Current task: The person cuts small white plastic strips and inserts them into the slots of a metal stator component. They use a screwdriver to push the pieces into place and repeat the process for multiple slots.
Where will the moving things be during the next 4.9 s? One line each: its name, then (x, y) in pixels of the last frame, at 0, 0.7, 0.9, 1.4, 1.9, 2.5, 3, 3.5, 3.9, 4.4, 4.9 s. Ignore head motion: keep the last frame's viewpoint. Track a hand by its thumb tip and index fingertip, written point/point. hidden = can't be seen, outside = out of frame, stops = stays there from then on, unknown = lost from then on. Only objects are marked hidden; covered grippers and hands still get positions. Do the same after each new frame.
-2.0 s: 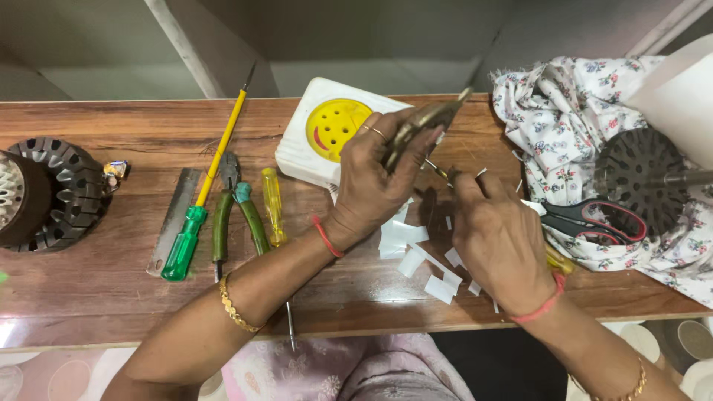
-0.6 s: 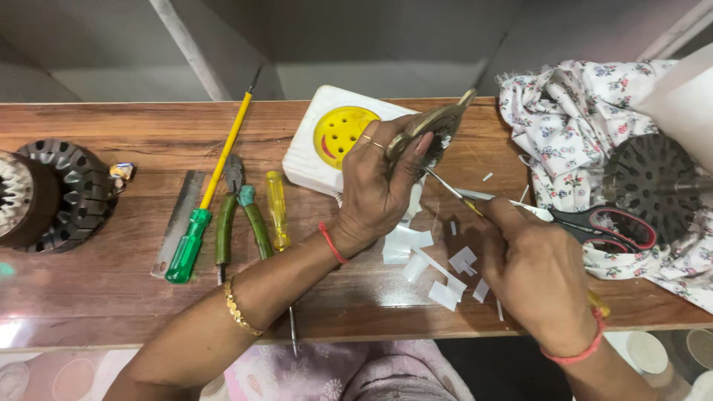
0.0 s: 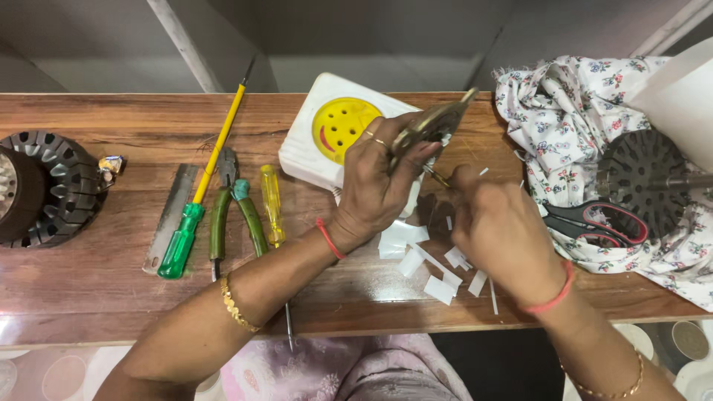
metal stator with mounting lugs: (430, 128) (407, 120) (407, 138) (400, 137) (406, 140) (408, 145) (412, 148) (418, 146) (431, 145) (426, 147) (416, 129)
large yellow-handled screwdriver: (501, 228) (541, 256) (552, 199) (459, 240) stops
left hand: (433, 145)/(425, 117) (412, 123)/(410, 119) (400, 112)/(400, 125) (385, 104)/(397, 128) (397, 107)/(399, 132) (402, 116)/(393, 145) (406, 122)/(399, 143) (416, 127)/(410, 143) (428, 136)/(423, 147) (428, 141)/(424, 139) (403, 102)/(406, 103)
right hand: (464, 201)/(458, 190) (511, 244)/(514, 229) (521, 195)/(534, 183) (423, 180)/(431, 161) (427, 176)/(436, 161) (427, 180)/(437, 171) (430, 182)/(438, 171) (425, 169)/(429, 171) (425, 180)/(433, 174) (430, 167)/(440, 175) (473, 161)/(481, 145)

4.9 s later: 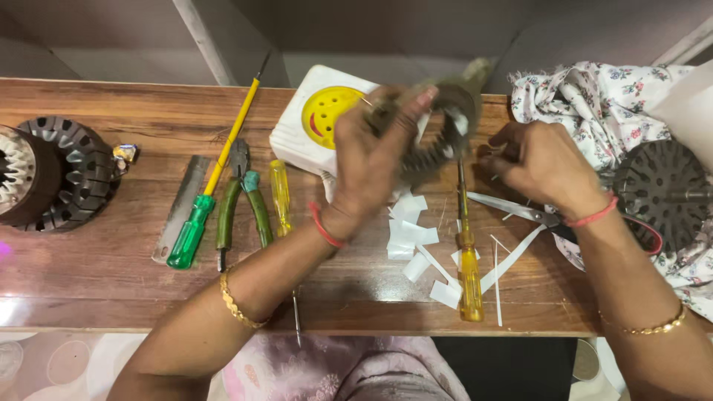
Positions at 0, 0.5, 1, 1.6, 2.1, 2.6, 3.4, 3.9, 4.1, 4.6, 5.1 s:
metal stator with mounting lugs: (432, 128) (401, 111) (409, 100) (391, 130) (394, 144) stops
white and yellow extension box: (341, 126) (341, 126) (341, 126) (341, 126) (362, 139) stops
left hand: (421, 101)/(423, 102) (389, 77)/(397, 89) (398, 85)/(405, 75) (380, 150)/(365, 116) (385, 173)/(370, 135) (380, 179)/(377, 139) (422, 212)/(434, 204) (443, 239)/(453, 223) (452, 242)/(466, 204) (427, 282)/(459, 223) (459, 232)/(475, 180)
right hand: (486, 164)/(495, 148) (472, 171)/(478, 148) (467, 163)/(471, 145) (458, 172)/(466, 160) (466, 157)/(471, 142) (474, 153)/(479, 140) (456, 163)/(462, 153) (462, 156)/(463, 151) (464, 156)/(467, 153) (470, 224)/(469, 215) (464, 207)/(466, 196)

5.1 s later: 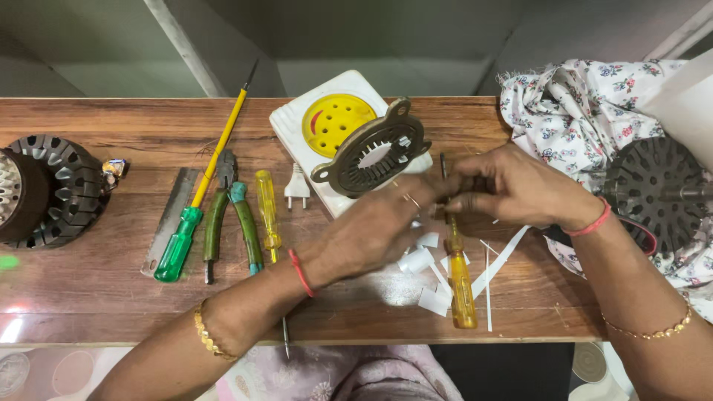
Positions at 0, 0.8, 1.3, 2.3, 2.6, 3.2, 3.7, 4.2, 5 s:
small white plastic piece: hidden hidden hidden (425, 198) (426, 194) (428, 195) (431, 197) (432, 210) (427, 215)
left hand: (443, 238)/(457, 185) (395, 187)/(422, 159) (397, 198)/(416, 186) (408, 203)/(427, 179) (410, 198)/(417, 190) (422, 197)/(424, 197) (425, 197)/(426, 200) (434, 214)/(430, 212) (432, 217)/(428, 218)
right hand: (452, 211)/(453, 200) (421, 224)/(427, 205) (416, 246)/(416, 208) (437, 212)/(437, 198) (434, 205)/(433, 196) (432, 201)/(433, 201) (437, 201)/(434, 198) (448, 209)/(442, 206) (440, 220)/(436, 220)

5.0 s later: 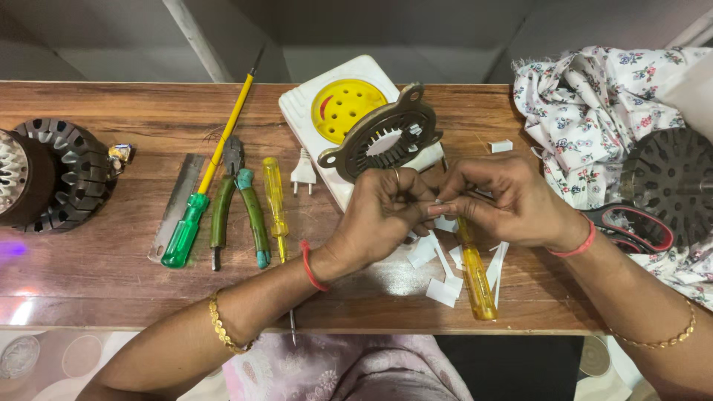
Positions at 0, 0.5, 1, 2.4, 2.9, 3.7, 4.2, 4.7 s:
small white plastic piece: (437, 203) (438, 208) (444, 191) (439, 193) (433, 193) (432, 189) (440, 170) (447, 185)
left hand: (442, 205)/(438, 206) (429, 208)/(423, 209) (437, 203)/(434, 192) (443, 201)/(436, 196) (420, 190)/(421, 185) (431, 179)/(429, 183) (429, 173)/(430, 176) (440, 189)/(439, 192)
right hand: (450, 208)/(445, 208) (452, 215)/(447, 206) (452, 196)/(453, 199) (444, 205)/(457, 205) (438, 202)/(449, 204) (439, 205)/(435, 189) (448, 184)/(453, 181) (455, 196)/(451, 182)

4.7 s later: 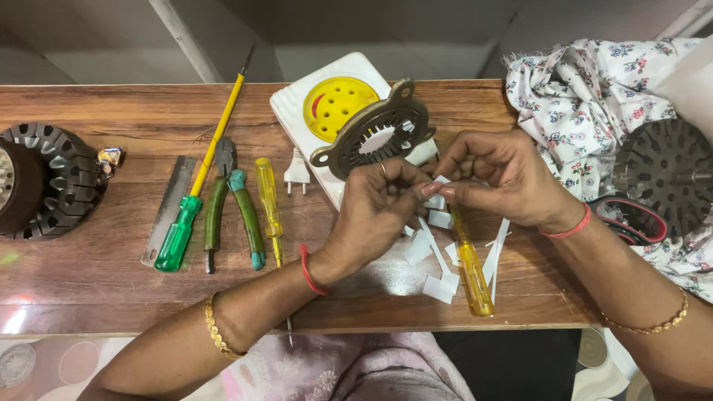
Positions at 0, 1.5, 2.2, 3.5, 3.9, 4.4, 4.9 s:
small white plastic piece: (440, 183) (433, 176) (434, 177) (436, 194) (436, 196) (435, 195) (431, 199)
left hand: (433, 186)/(433, 189) (425, 179)/(429, 181) (425, 179)/(429, 182) (437, 203)/(435, 199) (434, 202)/(429, 206) (430, 201)/(428, 203) (420, 204)/(420, 195)
right hand: (449, 193)/(444, 179) (441, 184)/(435, 176) (445, 185)/(438, 175) (451, 196)/(442, 193) (449, 196)/(440, 192) (449, 198)/(440, 194) (445, 204)/(445, 200)

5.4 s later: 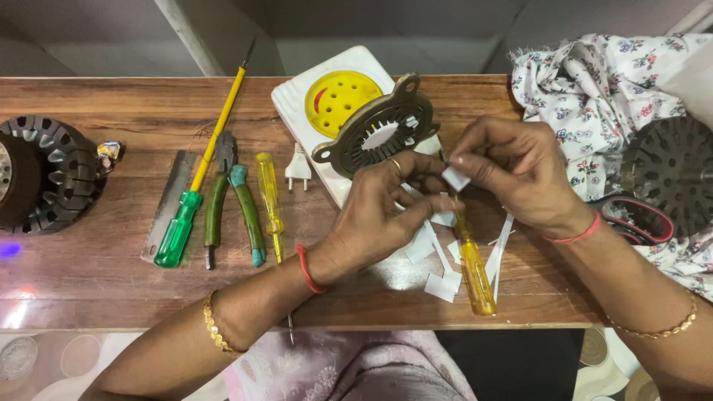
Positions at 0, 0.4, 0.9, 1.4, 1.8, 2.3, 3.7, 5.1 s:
black and red scissors: (592, 214) (592, 214) (592, 214) (592, 214) (592, 214) (592, 214) (592, 214) (660, 171)
small white plastic piece: (456, 178) (432, 174) (426, 190) (426, 194) (424, 194) (432, 190) hidden hidden
left hand: (442, 201)/(444, 177) (427, 173)/(432, 175) (414, 187)/(420, 182) (412, 185)/(424, 182) (424, 184)/(427, 186) (429, 187)/(426, 184) (446, 200)/(455, 186) (461, 217)/(475, 198)
right hand: (457, 163)/(454, 162) (455, 175)/(446, 168) (447, 198)/(443, 195) (447, 197)/(443, 193) (437, 195)/(443, 198) (439, 193)/(445, 183) (473, 206)/(468, 199) (607, 139)/(619, 113)

